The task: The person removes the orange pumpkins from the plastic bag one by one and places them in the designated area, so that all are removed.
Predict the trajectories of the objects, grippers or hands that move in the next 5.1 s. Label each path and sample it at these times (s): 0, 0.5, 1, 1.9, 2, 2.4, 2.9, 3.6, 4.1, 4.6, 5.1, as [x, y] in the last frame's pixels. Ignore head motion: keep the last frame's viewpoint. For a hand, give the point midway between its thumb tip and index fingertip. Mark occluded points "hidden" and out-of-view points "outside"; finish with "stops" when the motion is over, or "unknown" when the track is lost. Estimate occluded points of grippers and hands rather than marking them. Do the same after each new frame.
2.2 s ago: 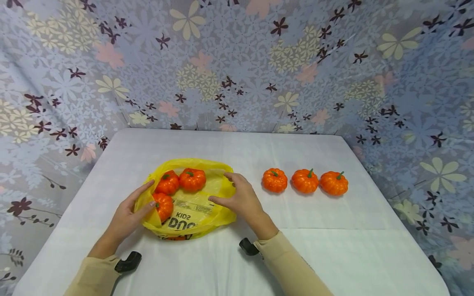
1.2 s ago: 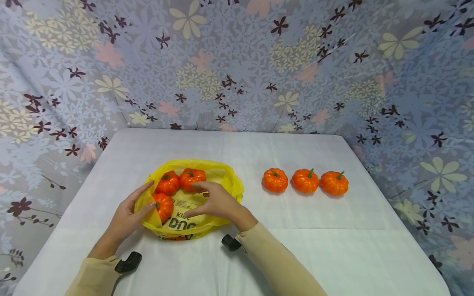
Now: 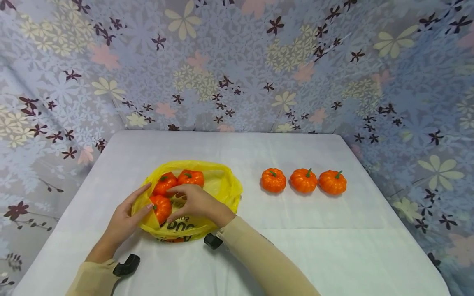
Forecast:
small orange pumpkin: [159, 209] [159, 208] [161, 208] [167, 204] [168, 203] [177, 199] [191, 195] [215, 190] [239, 192] [262, 198] [293, 204]
left hand: [159, 193] [159, 193] [159, 193] [150, 188] [149, 188] [147, 188] [146, 188] [147, 188] [147, 187] [148, 187] [152, 190]
right hand: [172, 206] [169, 207] [169, 208] [180, 201] [181, 201] [189, 197] [204, 193] [229, 190] [251, 194] [276, 200] [308, 207]

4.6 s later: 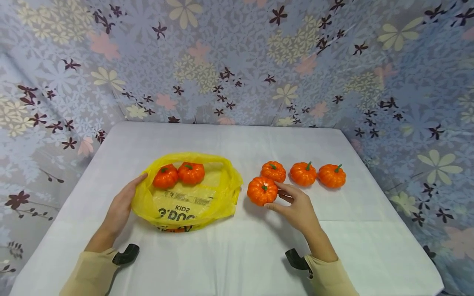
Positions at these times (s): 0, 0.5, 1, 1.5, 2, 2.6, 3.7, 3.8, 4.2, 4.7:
small orange pumpkin: [262, 191] [293, 197] [316, 203] [337, 204] stops
right hand: [276, 193] [308, 200] [330, 207] [352, 207] [353, 206] [354, 205] [299, 180] [295, 179] [272, 180] [246, 178]

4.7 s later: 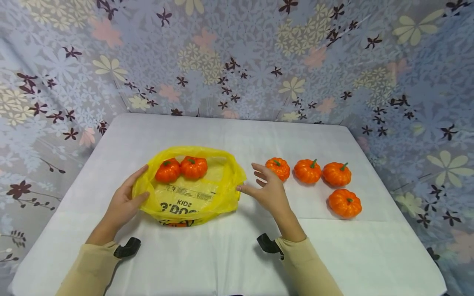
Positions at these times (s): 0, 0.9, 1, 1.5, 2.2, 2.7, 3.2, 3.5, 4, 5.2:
small orange pumpkin: [193, 168] [193, 168] [193, 168] [193, 168] [194, 168] [193, 168] [194, 173] [196, 173] [197, 171] [250, 172]
right hand: [250, 175] [218, 172] [214, 172] [205, 172] [205, 170] [203, 170] [204, 174] [206, 173] [208, 172] [262, 177]

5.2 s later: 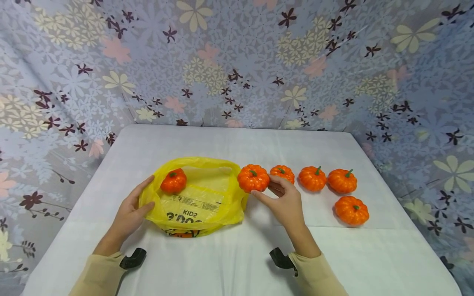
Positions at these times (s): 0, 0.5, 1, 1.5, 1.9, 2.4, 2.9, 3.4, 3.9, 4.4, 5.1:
small orange pumpkin: [253, 178] [289, 190] [314, 201] [314, 206] stops
right hand: [266, 184] [300, 195] [324, 208] [325, 213] [325, 214] [331, 210] [330, 204] [316, 192] [284, 184] [254, 184] [226, 184]

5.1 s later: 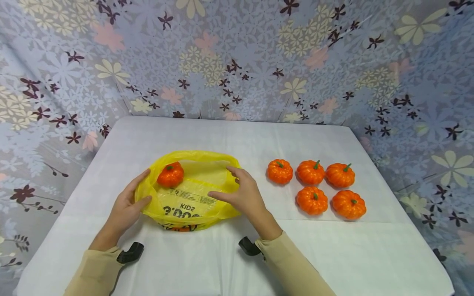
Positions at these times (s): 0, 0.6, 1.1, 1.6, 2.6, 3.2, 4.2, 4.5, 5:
small orange pumpkin: [170, 174] [170, 174] [170, 174] [170, 174] [168, 175] [172, 175] [229, 168] [254, 173] [277, 186]
right hand: [224, 179] [206, 179] [200, 180] [188, 180] [179, 176] [183, 176] [242, 173] [266, 179] [287, 192]

